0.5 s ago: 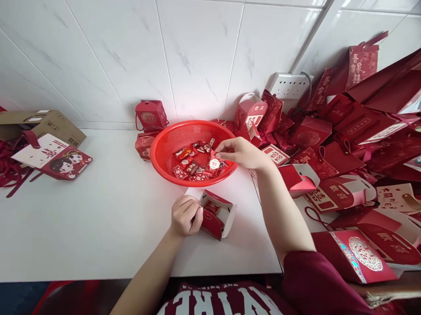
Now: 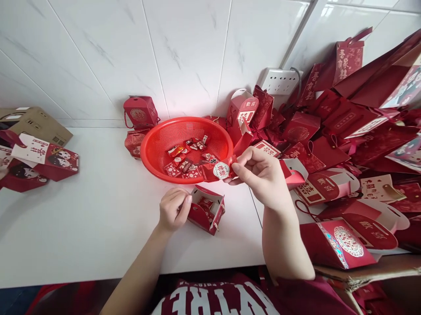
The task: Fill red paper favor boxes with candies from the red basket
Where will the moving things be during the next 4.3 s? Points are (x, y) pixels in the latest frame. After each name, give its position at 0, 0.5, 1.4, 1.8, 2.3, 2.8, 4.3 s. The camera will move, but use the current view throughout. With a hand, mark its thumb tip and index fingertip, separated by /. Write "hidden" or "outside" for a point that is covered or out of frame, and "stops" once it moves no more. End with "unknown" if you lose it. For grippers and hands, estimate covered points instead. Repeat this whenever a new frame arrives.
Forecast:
red paper favor box with gold emblem: (207, 209) (215, 219) (215, 219) (209, 215) (207, 213) (208, 215) (217, 224)
red candy with round white label: (220, 171) (228, 189) (223, 194) (212, 209) (206, 214) (206, 214) hidden
left hand: (189, 197)/(190, 208) (217, 193)/(220, 196) (203, 192)/(210, 191) (195, 205)/(201, 196) (193, 223)/(198, 221) (192, 229)/(199, 231) (218, 246)/(219, 209)
right hand: (232, 165)/(240, 171) (240, 182)/(245, 188) (232, 193)/(238, 197) (219, 197)/(219, 200) (223, 204)/(219, 203) (221, 211)/(213, 190) (214, 225)/(215, 184)

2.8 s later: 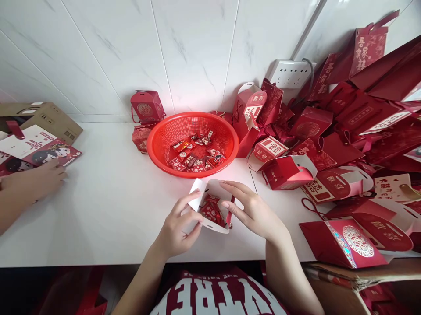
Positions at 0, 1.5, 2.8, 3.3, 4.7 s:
red paper favor box with gold emblem: (212, 207) (221, 216) (182, 219) (137, 158) (137, 148)
left hand: (196, 221)/(203, 223) (221, 238)/(223, 203) (177, 234)/(182, 216) (149, 165)/(137, 152) unknown
right hand: (225, 204)/(218, 184) (218, 218)/(219, 178) (211, 210)/(206, 201) (211, 208)/(203, 204) (212, 204)/(204, 202)

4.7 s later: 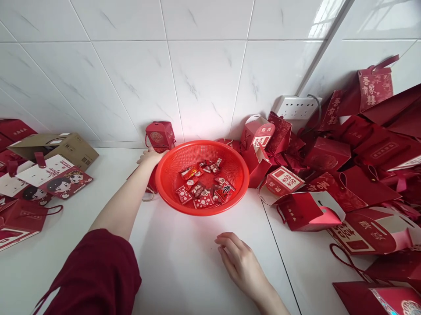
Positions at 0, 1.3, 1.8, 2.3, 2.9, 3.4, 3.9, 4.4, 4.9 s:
red paper favor box with gold emblem: (151, 181) (151, 181) (151, 181) (151, 181) (139, 178) (132, 175) (139, 179) stops
dark red favor box with cord handle: (160, 136) (159, 133) (156, 134) (144, 134) (144, 137) stops
light red patterned favor box: hidden hidden hidden (155, 159) (141, 161) stops
right hand: (225, 249)/(215, 245) (219, 252)/(211, 250) (221, 250)/(213, 250) (221, 251)/(213, 252) (219, 257)/(211, 259) stops

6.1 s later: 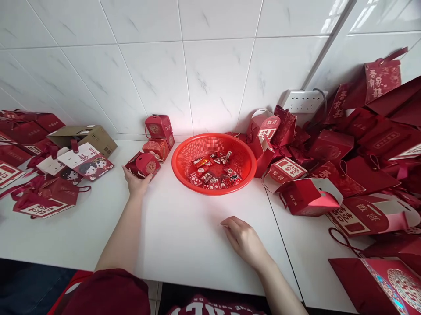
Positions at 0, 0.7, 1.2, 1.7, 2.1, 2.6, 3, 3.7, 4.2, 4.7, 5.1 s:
red paper favor box with gold emblem: (143, 166) (145, 166) (153, 165) (148, 158) (150, 159) (146, 160) stops
red plastic basket: (214, 164) (214, 164) (214, 164) (214, 164) (214, 164) (214, 164) (214, 164) (214, 164) (190, 175) (183, 175) (183, 176)
left hand: (152, 176)/(123, 165) (152, 172)/(123, 164) (159, 164)/(148, 150) (160, 160)/(145, 151) (161, 159)/(149, 149) (168, 172)/(163, 161) (178, 183)/(177, 171) (198, 191)/(194, 179) (174, 201)/(166, 201) (165, 203)/(159, 197) (164, 203)/(158, 197)
right hand: (227, 228)/(222, 227) (225, 231)/(219, 231) (224, 230)/(219, 231) (223, 231)/(218, 233) (223, 231)/(218, 233) (227, 229)/(220, 227) (317, 168)/(312, 160) (322, 170)/(321, 166) (314, 169)/(314, 165) (244, 139)/(240, 140) (224, 144)/(223, 139)

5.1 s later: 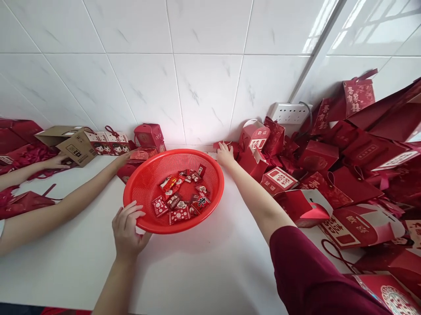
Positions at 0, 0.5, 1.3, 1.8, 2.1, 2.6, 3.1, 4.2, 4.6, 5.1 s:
red plastic basket: (174, 191) (180, 187) (185, 165) stops
red favor box with gold rope handle: (227, 150) (244, 123) (227, 227) (199, 234) (201, 232) (210, 221) stops
left hand: (152, 221)/(146, 214) (161, 219)/(160, 215) (169, 187)/(170, 181) (185, 215)/(197, 215) (192, 238)/(211, 227) (209, 229)/(215, 204) (215, 248)/(214, 207) (196, 223)/(196, 210) (202, 225)/(201, 205) (211, 234)/(206, 207)
right hand: (217, 155)/(216, 149) (245, 135)/(261, 107) (246, 231)/(242, 193) (218, 231)/(211, 209) (215, 233)/(213, 209) (217, 225)/(220, 203) (208, 238)/(209, 221) (229, 225)/(220, 210) (228, 224)/(216, 211) (218, 222)/(218, 198)

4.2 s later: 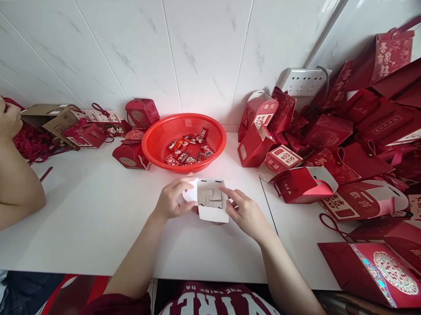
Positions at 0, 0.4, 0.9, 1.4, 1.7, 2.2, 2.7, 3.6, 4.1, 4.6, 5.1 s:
red candy packet with yellow print: hidden hidden hidden (192, 150) (192, 150) (191, 136) (213, 193) (212, 201) stops
left hand: (196, 201)/(195, 188) (202, 202)/(201, 184) (212, 211)/(206, 186) (187, 147)/(181, 142) (182, 153)/(179, 137) (185, 132)/(185, 145) (203, 193)/(212, 180) (218, 202)/(218, 204) (198, 171)/(198, 174) (174, 144)/(177, 142) (175, 160)/(176, 155)
right hand: (230, 202)/(220, 189) (229, 202)/(216, 189) (219, 199)/(218, 176) (215, 200)/(218, 179) (217, 201)/(219, 178) (217, 201)/(221, 176) (218, 203)/(222, 175) (219, 202)/(219, 181) stops

